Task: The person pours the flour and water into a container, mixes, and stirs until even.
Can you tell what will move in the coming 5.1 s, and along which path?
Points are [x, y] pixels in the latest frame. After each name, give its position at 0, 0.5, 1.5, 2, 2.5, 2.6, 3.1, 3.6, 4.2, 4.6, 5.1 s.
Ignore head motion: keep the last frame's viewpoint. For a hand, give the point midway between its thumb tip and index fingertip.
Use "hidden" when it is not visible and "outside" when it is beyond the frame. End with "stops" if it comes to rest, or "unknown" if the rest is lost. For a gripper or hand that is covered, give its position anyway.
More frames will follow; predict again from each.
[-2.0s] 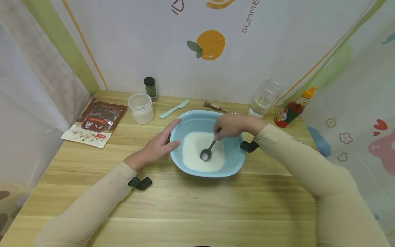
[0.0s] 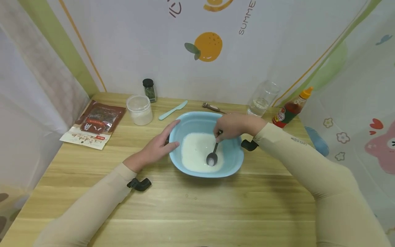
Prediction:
dark metal spoon: [215, 151] [221, 140] [221, 150] [223, 146] [224, 148] [223, 150] [212, 139] [209, 136] [220, 141] [219, 148] [213, 141]
right hand: [217, 140] [224, 134] [224, 142] [226, 140] [225, 143] [224, 144] [215, 135] [214, 131] [223, 132] [223, 138] [218, 137]

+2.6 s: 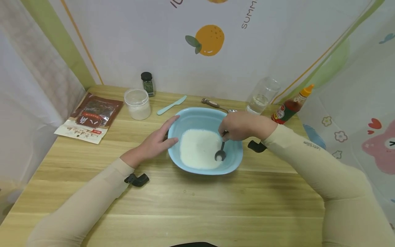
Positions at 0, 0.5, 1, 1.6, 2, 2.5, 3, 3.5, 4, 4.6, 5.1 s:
dark metal spoon: [222, 148] [211, 136] [209, 132] [220, 138] [219, 145] [212, 138] [211, 142] [211, 147] [205, 153] [198, 143] [198, 137]
right hand: [224, 141] [215, 132] [213, 128] [223, 129] [223, 135] [218, 133] unknown

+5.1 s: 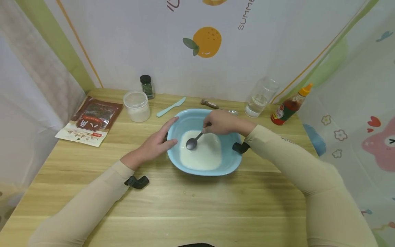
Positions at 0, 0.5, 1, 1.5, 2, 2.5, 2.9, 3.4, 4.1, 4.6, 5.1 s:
dark metal spoon: [197, 138] [197, 131] [206, 144] [198, 135] [200, 143] [210, 151] [210, 145] [206, 139] [208, 136] [210, 134] [208, 137]
right hand: [205, 134] [204, 128] [213, 134] [208, 130] [210, 135] [214, 139] [214, 133] stops

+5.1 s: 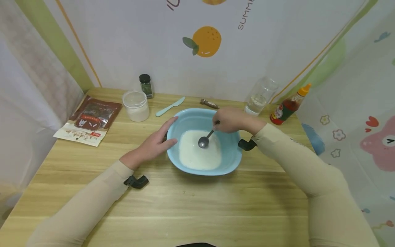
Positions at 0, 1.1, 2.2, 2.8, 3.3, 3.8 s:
dark metal spoon: [208, 137] [215, 143] [202, 133] [210, 134] [210, 130] [210, 129]
right hand: [213, 131] [219, 135] [210, 130] [215, 129] [217, 128] [219, 124]

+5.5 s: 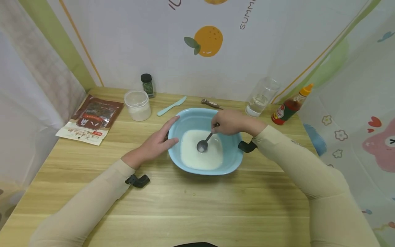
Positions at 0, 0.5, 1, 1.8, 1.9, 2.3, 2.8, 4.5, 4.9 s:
dark metal spoon: [207, 139] [207, 140] [209, 143] [211, 148] [205, 147] [202, 147] [202, 137] hidden [191, 136]

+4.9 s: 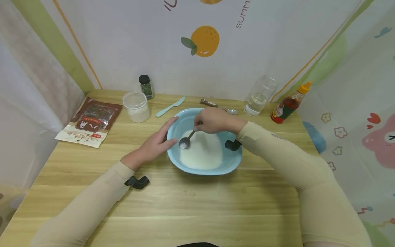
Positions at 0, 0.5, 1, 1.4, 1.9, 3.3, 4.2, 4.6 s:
dark metal spoon: [189, 137] [216, 129] [209, 154] [193, 135] [190, 147] [211, 129] [202, 145] [199, 131]
right hand: [196, 131] [223, 123] [211, 147] [200, 133] [198, 142] [220, 124] [210, 137] [207, 128]

